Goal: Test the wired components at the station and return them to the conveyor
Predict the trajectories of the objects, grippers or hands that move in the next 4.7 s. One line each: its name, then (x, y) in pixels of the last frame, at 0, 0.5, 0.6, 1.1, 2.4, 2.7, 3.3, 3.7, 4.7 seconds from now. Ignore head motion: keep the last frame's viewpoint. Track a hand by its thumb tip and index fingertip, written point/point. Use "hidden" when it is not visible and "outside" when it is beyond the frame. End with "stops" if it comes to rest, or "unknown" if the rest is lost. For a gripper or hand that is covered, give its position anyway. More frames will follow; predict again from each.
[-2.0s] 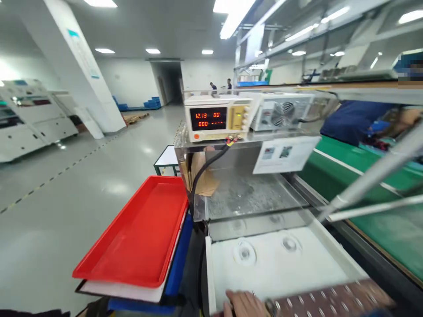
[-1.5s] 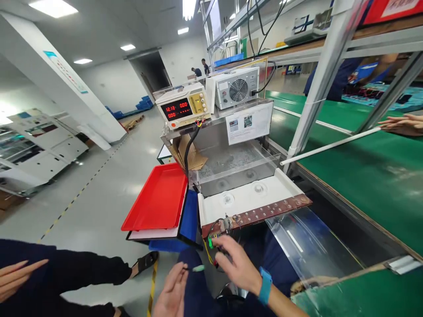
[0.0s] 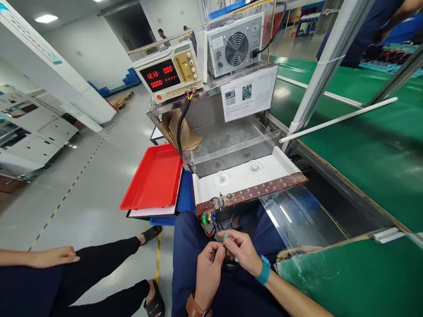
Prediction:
black wire with pale green tip: (225, 240) (233, 228) (235, 227) (245, 218) (243, 223) (244, 226) (243, 233) (251, 217) (214, 216)
blue and brown wire pair: hidden hidden hidden hidden (225, 227) (225, 227) (225, 227) (225, 227) (218, 215)
left hand: (225, 245)/(227, 253) (234, 232)/(235, 248) (235, 230)/(238, 246) (243, 221)/(246, 231) (217, 239)/(217, 251) (221, 243)/(221, 256) (229, 265)/(232, 282) (219, 248)/(219, 262) (201, 215)/(210, 221)
right hand: (224, 239)/(218, 237) (232, 229)/(230, 230) (235, 225)/(232, 227) (252, 206)/(243, 207) (253, 202)/(249, 199) (250, 205)/(247, 202) (253, 204)/(251, 203) (252, 204)/(249, 205) (205, 217)/(213, 226)

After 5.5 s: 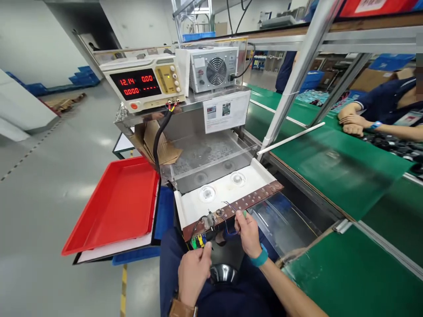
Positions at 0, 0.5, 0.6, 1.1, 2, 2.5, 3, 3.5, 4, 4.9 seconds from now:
black wire with pale green tip: (244, 216) (242, 228) (239, 226) (228, 218) (214, 208) hidden hidden hidden (311, 239) (323, 239)
blue and brown wire pair: (229, 232) (221, 253) (221, 262) (227, 259) (226, 252) (214, 241) (204, 238) (201, 240) (198, 241) (263, 255)
left hand: (211, 241)/(211, 264) (234, 240)/(236, 245) (235, 243)/(235, 247) (223, 238)/(232, 241) (213, 237)/(216, 237) (216, 210)/(218, 211) (217, 207)/(218, 209) unknown
right hand: (238, 212)/(239, 224) (236, 228)/(232, 233) (244, 222)/(239, 226) (214, 213)/(223, 222) (215, 210)/(215, 210) (236, 194)/(237, 197) (316, 232)/(318, 239) (314, 237)/(314, 230) (305, 240)/(314, 234) (294, 209)/(288, 217)

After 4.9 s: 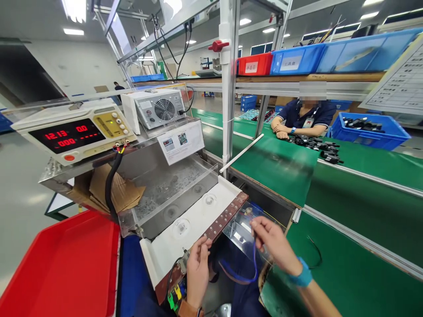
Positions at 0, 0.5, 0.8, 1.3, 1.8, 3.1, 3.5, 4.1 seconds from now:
black wire with pale green tip: (280, 238) (282, 236) (282, 236) (282, 236) (256, 254) outside outside outside
right hand: (251, 220)/(251, 228) (257, 125)/(255, 128) (247, 148)/(245, 150) (306, 229)/(306, 231) (282, 244)/(282, 250) unknown

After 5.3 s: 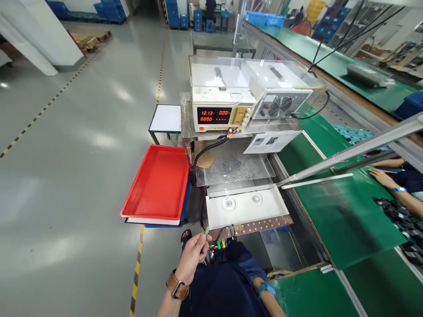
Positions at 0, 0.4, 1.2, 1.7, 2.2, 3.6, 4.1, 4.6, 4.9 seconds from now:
black wire with pale green tip: (206, 238) (217, 232) (234, 230) (228, 222) (220, 220) (241, 247) stops
red lighter: hidden hidden hidden (274, 271) (260, 250) (249, 241) (251, 242) (255, 242) (256, 244)
left hand: (208, 233)/(211, 240) (220, 230)/(224, 236) (244, 221)/(246, 226) (234, 207)/(239, 207) (223, 212)/(230, 211) (247, 249)/(245, 253) (249, 246)/(246, 251) (247, 246)/(248, 251) (250, 249)/(250, 254)

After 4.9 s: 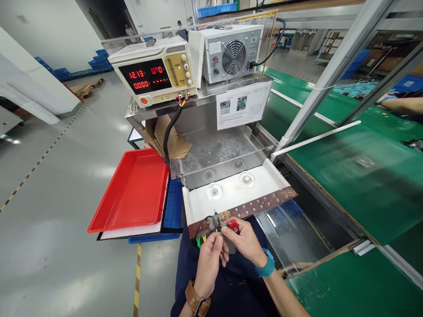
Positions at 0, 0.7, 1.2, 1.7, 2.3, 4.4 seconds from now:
black wire with pale green tip: (219, 234) (218, 251) (218, 251) (218, 251) (218, 250) (231, 231)
red lighter: (233, 226) (226, 233) (225, 233) (226, 232) (226, 233) (231, 220)
left hand: (223, 235)/(227, 244) (218, 241)/(217, 247) (218, 242)/(217, 248) (218, 240)/(217, 247) (218, 240)/(217, 248) (228, 216)/(230, 219)
right hand: (223, 227)/(224, 230) (227, 228)/(230, 243) (227, 225)/(230, 242) (228, 224)/(231, 241) (228, 224)/(231, 241) (232, 221)/(222, 215)

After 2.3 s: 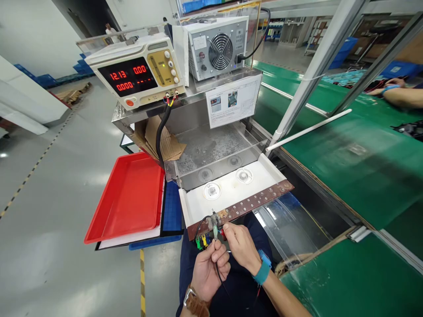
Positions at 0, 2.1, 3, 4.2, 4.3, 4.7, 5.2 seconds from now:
black wire with pale green tip: (216, 251) (230, 230) (230, 231) (222, 224) (223, 224) (224, 230) (258, 264)
red lighter: (224, 233) (229, 219) (229, 219) (229, 220) (228, 220) (230, 224) (304, 237)
left hand: (216, 241)/(215, 249) (225, 215)/(228, 218) unknown
right hand: (226, 224)/(229, 241) (230, 220)/(220, 215) (230, 220)/(219, 214) (229, 220)/(220, 216) (229, 221)/(220, 217) (232, 223)/(220, 216) (300, 237)/(298, 233)

